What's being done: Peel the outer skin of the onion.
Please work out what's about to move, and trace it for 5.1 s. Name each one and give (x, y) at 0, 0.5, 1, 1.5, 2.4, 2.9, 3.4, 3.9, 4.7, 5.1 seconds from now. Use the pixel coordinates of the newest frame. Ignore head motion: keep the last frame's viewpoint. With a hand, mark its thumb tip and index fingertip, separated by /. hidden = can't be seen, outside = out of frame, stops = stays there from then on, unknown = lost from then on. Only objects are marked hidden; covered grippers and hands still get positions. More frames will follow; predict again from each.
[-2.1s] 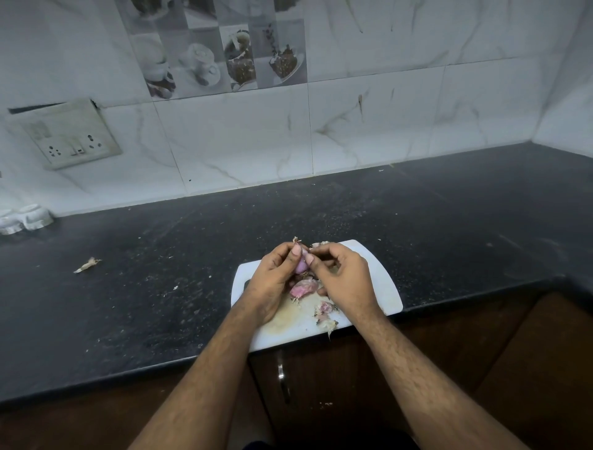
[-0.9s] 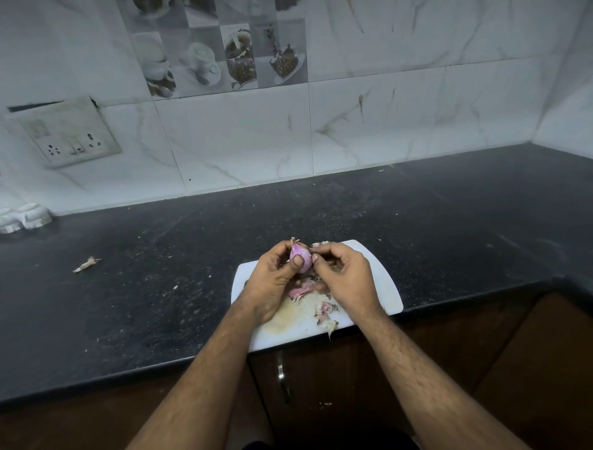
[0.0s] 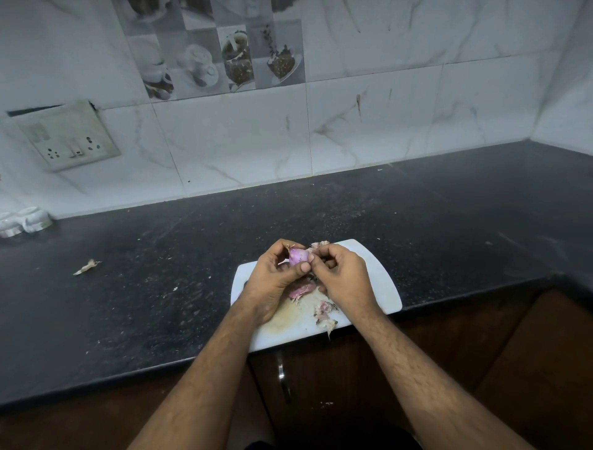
right hand: (310, 256)/(312, 257) (321, 247)/(317, 248) (313, 258)/(312, 255) (309, 261)/(309, 261) (323, 244)/(315, 239) (315, 257)/(314, 253) (318, 260)/(312, 255) (315, 254)/(315, 250) (316, 258)/(314, 255) (320, 258)/(316, 252)

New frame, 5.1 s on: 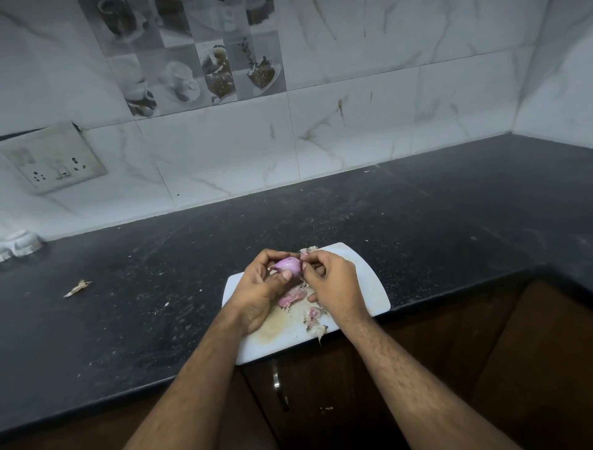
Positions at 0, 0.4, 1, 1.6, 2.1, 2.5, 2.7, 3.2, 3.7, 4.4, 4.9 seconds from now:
left hand: (295, 273)/(290, 258) (284, 263)/(291, 253) (289, 266)/(297, 257) (289, 267)/(297, 258) (288, 268)/(297, 260) (291, 269)/(292, 256) (293, 270)/(294, 260) (291, 267)/(294, 259) (286, 263)/(292, 258) (290, 264)/(298, 258) (300, 265)/(306, 265)
right hand: (308, 264)/(304, 259) (308, 256)/(304, 252) (303, 266)/(300, 258) (307, 262)/(304, 257) (306, 262)/(306, 260) (323, 264)/(309, 252) (301, 259)/(301, 257) (304, 260)/(303, 255) (321, 266)/(305, 254) (310, 260)/(311, 265) (309, 256)/(308, 265)

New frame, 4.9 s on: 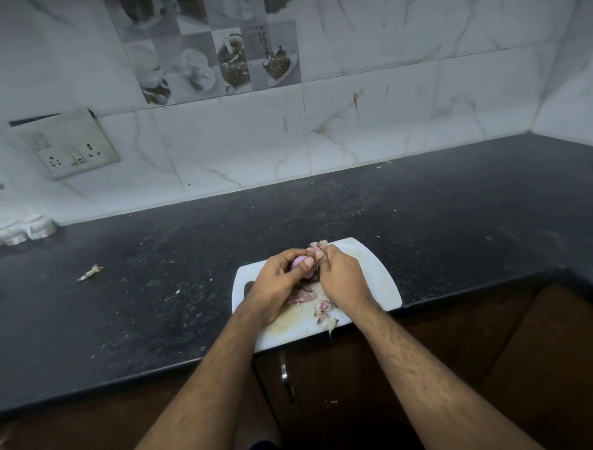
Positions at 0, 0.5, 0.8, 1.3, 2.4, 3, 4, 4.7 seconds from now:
small purple onion: (302, 266) (297, 265) (300, 268) (284, 257) (303, 262) (305, 265) (289, 259) (292, 259)
left hand: (312, 258)/(317, 259) (295, 242)/(305, 260) (300, 242)/(306, 272) (298, 250)/(295, 251) (312, 275)/(317, 249) (303, 251)/(313, 261) (306, 245)/(300, 259) (306, 254)/(296, 258)
right hand: (321, 250)/(319, 259) (305, 253)/(312, 254) (304, 253)/(310, 269) (330, 248)/(324, 263) (317, 255)/(319, 255) (308, 253)/(306, 261) (309, 260)/(305, 263) (308, 271)/(314, 285)

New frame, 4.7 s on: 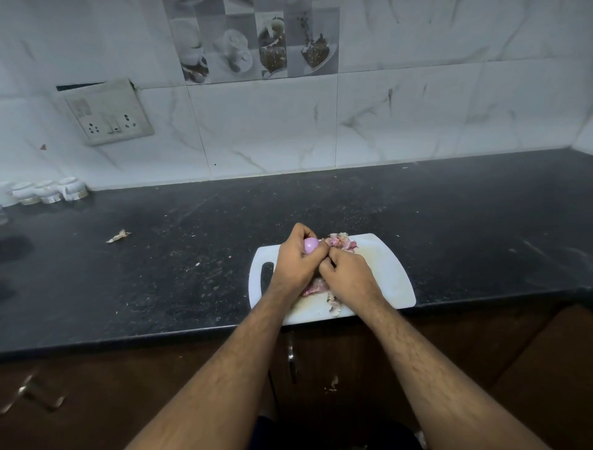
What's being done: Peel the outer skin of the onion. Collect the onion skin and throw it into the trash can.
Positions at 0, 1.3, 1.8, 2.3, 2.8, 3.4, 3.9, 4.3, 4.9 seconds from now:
small purple onion: (311, 246) (316, 254) (326, 248) (321, 245) (325, 248) (324, 246) (321, 245) (349, 236) (360, 251)
left hand: (326, 243)/(315, 246) (319, 244)/(325, 249) (334, 247)/(334, 244) (331, 248)/(326, 234) (336, 250)/(335, 238) (332, 248)/(332, 234) (328, 259)/(317, 236) (336, 258)/(315, 224) (335, 253)/(334, 240)
right hand: (326, 260)/(330, 274) (325, 242)/(326, 245) (345, 237)/(340, 244) (339, 236)/(335, 231) (341, 235)/(337, 238) (363, 231)/(351, 238) (323, 241)/(326, 237) (338, 242)/(354, 226) (341, 249)/(363, 242)

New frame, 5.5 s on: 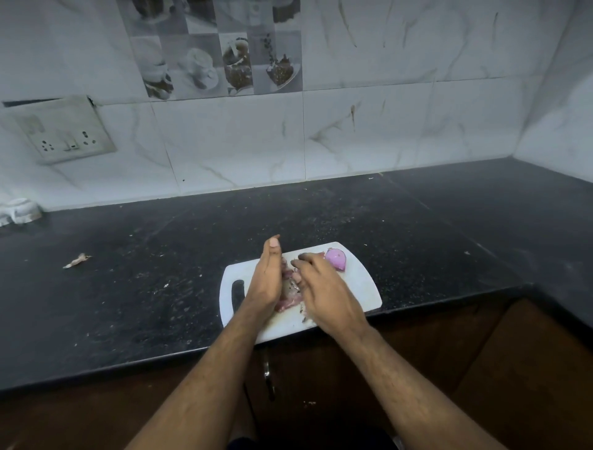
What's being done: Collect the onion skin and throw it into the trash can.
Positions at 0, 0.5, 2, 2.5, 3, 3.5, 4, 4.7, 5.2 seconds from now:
pile of onion skins: (292, 289) (266, 288) (249, 281) (265, 276) (299, 266) (303, 271) (328, 264) (321, 263) (320, 264)
left hand: (274, 236)/(280, 234) (253, 231)/(265, 228) (223, 237)/(250, 228) (225, 237)/(253, 230) (283, 241)/(290, 250) (297, 295)/(285, 266) (319, 283)/(303, 267) (300, 280)/(315, 274) (272, 276)/(267, 252)
right hand: (298, 274)/(294, 260) (282, 256)/(305, 248) (258, 301)/(270, 262) (286, 275)/(278, 279) (314, 253)/(299, 251) (312, 258)/(295, 259) (326, 256)/(316, 250) stops

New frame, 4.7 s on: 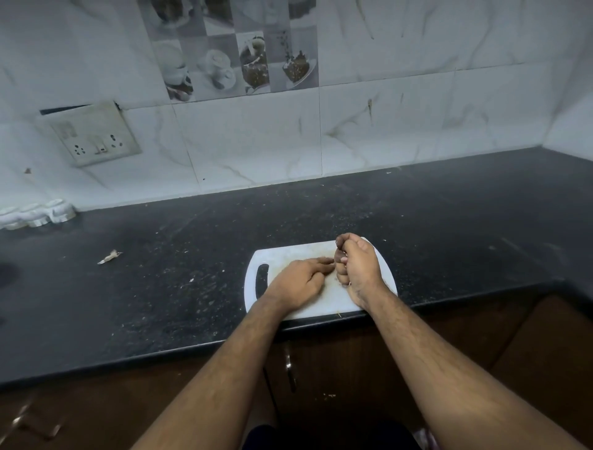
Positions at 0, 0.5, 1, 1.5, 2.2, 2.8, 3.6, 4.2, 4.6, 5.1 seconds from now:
pile of onion skins: (344, 258) (342, 258) (346, 258) (349, 258) (348, 258) (346, 258) (347, 258) (347, 259) (346, 260) (292, 333)
left hand: (319, 275)/(334, 269) (292, 271)/(287, 248) (320, 275)/(309, 247) (338, 275)/(336, 269) (332, 304)/(313, 259) (315, 268)/(316, 253) (321, 290)/(311, 268) (319, 262)/(300, 275) (299, 256)/(291, 274) (221, 295)/(233, 313)
right hand: (346, 254)/(337, 247) (345, 254)/(335, 247) (348, 253)/(341, 245) (349, 253)/(342, 245) (348, 253)/(341, 245) (345, 253)/(340, 245) (347, 253)/(341, 246) (346, 255)/(340, 247) (345, 254)/(338, 247) (294, 316)/(301, 309)

